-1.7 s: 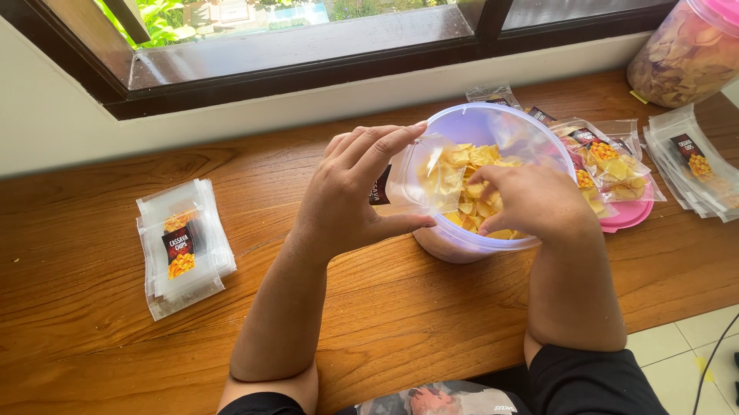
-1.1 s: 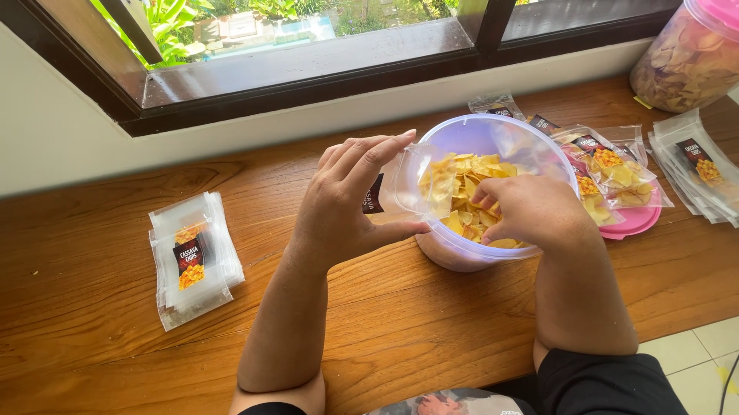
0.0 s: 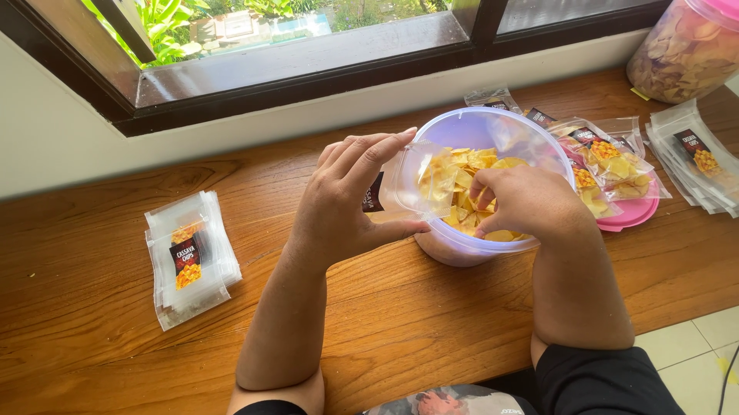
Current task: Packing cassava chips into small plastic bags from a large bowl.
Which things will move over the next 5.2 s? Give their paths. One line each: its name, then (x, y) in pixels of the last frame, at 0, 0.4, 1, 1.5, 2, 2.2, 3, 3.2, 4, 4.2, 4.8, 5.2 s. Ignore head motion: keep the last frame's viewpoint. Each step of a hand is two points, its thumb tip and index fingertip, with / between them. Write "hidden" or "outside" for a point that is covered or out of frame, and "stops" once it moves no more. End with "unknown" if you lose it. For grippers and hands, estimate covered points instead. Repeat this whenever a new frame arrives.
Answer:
clear plastic cassava chip bag: (401, 183) (403, 182) (404, 183) (406, 182) (405, 184) (402, 184) (398, 193) (404, 195) (365, 161) (371, 173) (390, 185) (397, 183)
large lavender plastic bowl of chips: (488, 184) (488, 184) (488, 184) (488, 184) (483, 187) (461, 205) (444, 203) stops
small bunch of yellow cassava chips: hidden hidden hidden hidden hidden hidden (494, 176) (470, 179) (349, 184) (352, 193) hidden hidden
left hand: (434, 229)/(411, 135) (434, 227)/(411, 135) (435, 227)/(412, 137) (435, 226)/(416, 136) (437, 227)/(418, 137) (436, 225)/(415, 138) (440, 230)/(423, 150) (442, 233)/(429, 153) (395, 189)/(363, 112) (383, 205)/(386, 123) (413, 216)/(419, 137) (423, 215)/(428, 142)
right hand: (480, 237)/(479, 203) (483, 235)/(477, 196) (481, 236)/(469, 196) (478, 237)/(461, 221) (460, 244)/(455, 230) (464, 266)/(446, 259) (486, 180)/(514, 165) (452, 197)/(481, 163) (437, 194)/(439, 169) (429, 220)/(427, 193) (453, 233)/(449, 223) (474, 203)/(458, 202)

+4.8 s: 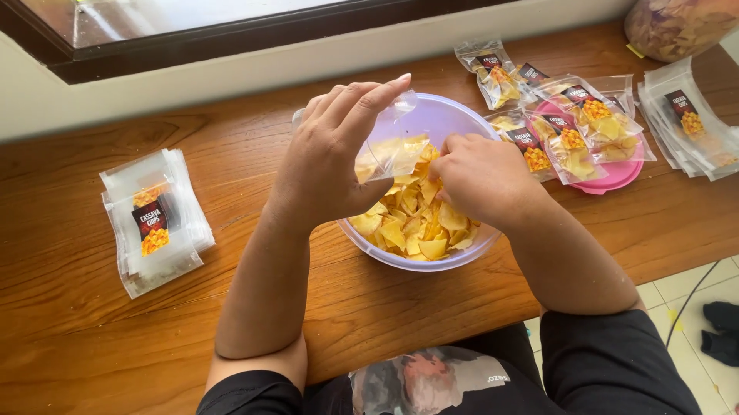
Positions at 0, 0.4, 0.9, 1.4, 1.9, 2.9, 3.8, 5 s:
small stack of yellow cassava chips: hidden hidden hidden hidden hidden (474, 108) (409, 140) (403, 137)
left hand: (398, 175)/(406, 84) (408, 175)/(416, 92) (409, 169)/(409, 89) (416, 159)/(407, 86) (416, 157)/(409, 85) (412, 157)/(409, 84) stops
right hand: (439, 196)/(434, 185) (461, 165)/(444, 163) (448, 164)/(437, 160) (428, 127)/(445, 118) (441, 186)/(433, 158) (465, 129)/(476, 102) (417, 148)/(421, 138) (419, 143)/(413, 138)

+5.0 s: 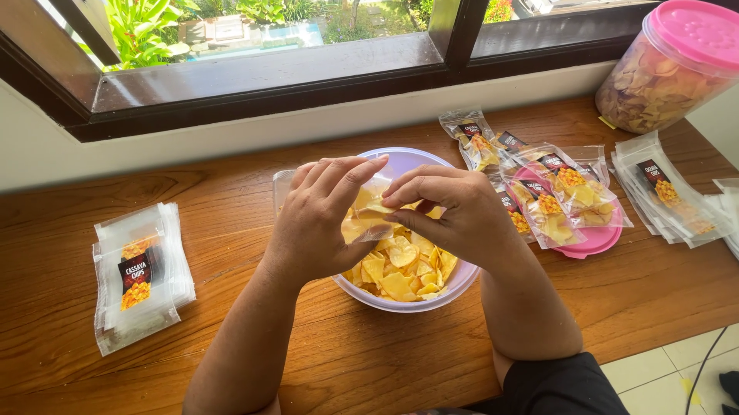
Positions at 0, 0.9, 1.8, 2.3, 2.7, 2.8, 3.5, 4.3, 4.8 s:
triangular yellow cassava chip: hidden hidden hidden (420, 196) (398, 197) (400, 188) hidden hidden hidden
right hand: (392, 215)/(386, 210) (403, 215)/(404, 204) (407, 241)/(407, 222) (425, 199)/(419, 173) (414, 201)/(413, 177) (414, 195)/(419, 175) (413, 184)/(410, 172) (422, 274)/(412, 238) (423, 263)/(409, 222)

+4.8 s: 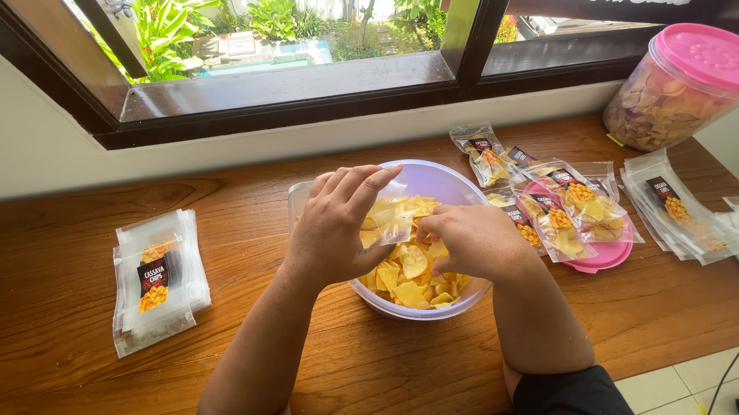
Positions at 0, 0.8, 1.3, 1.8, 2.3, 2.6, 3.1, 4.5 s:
pale round cassava chip: hidden (433, 179) (420, 206) (412, 203) (387, 217) hidden hidden hidden
right hand: (435, 273)/(421, 232) (440, 177)/(445, 168) (434, 193)/(443, 181) (428, 199)/(433, 192) (406, 224)/(394, 217) (412, 226)/(383, 226) (424, 259)/(418, 226) (422, 266)/(421, 253)

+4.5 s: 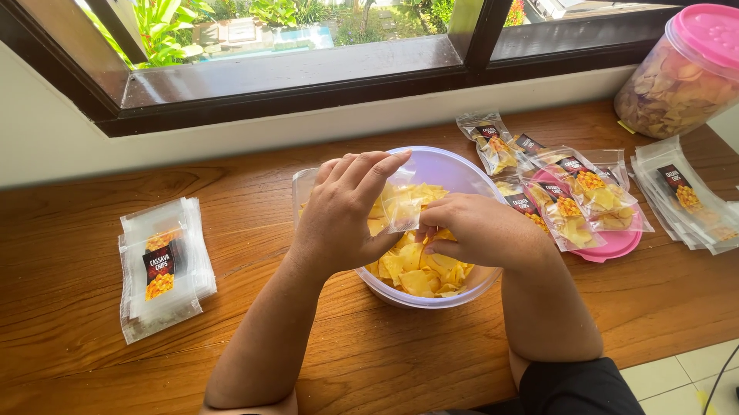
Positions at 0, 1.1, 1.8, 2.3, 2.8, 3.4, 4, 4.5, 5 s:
large curved yellow cassava chips: hidden hidden (410, 254) (424, 206) (424, 179) (436, 171) (437, 172) (415, 190) (404, 201)
right hand: (428, 253)/(427, 240) (430, 268)/(419, 246) (414, 254)/(401, 240) (433, 204)/(444, 188) (440, 172)/(453, 164) (449, 167)/(466, 158) (447, 167)/(460, 161) (419, 189)/(424, 179) (416, 199)/(415, 185)

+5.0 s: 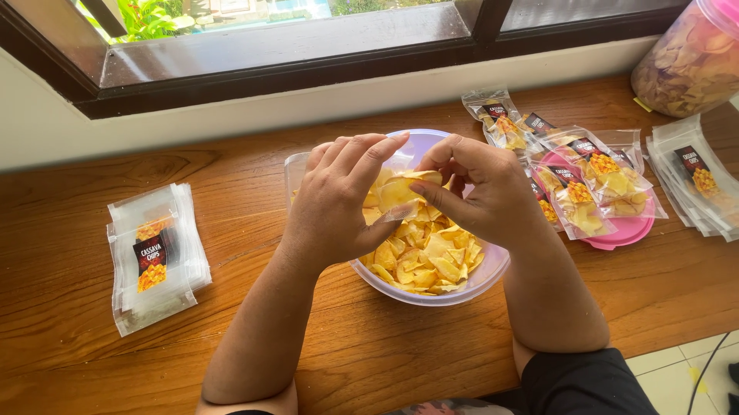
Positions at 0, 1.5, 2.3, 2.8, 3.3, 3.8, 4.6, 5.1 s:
large curved yellow cassava chips: (406, 188) (430, 178) (419, 186) stops

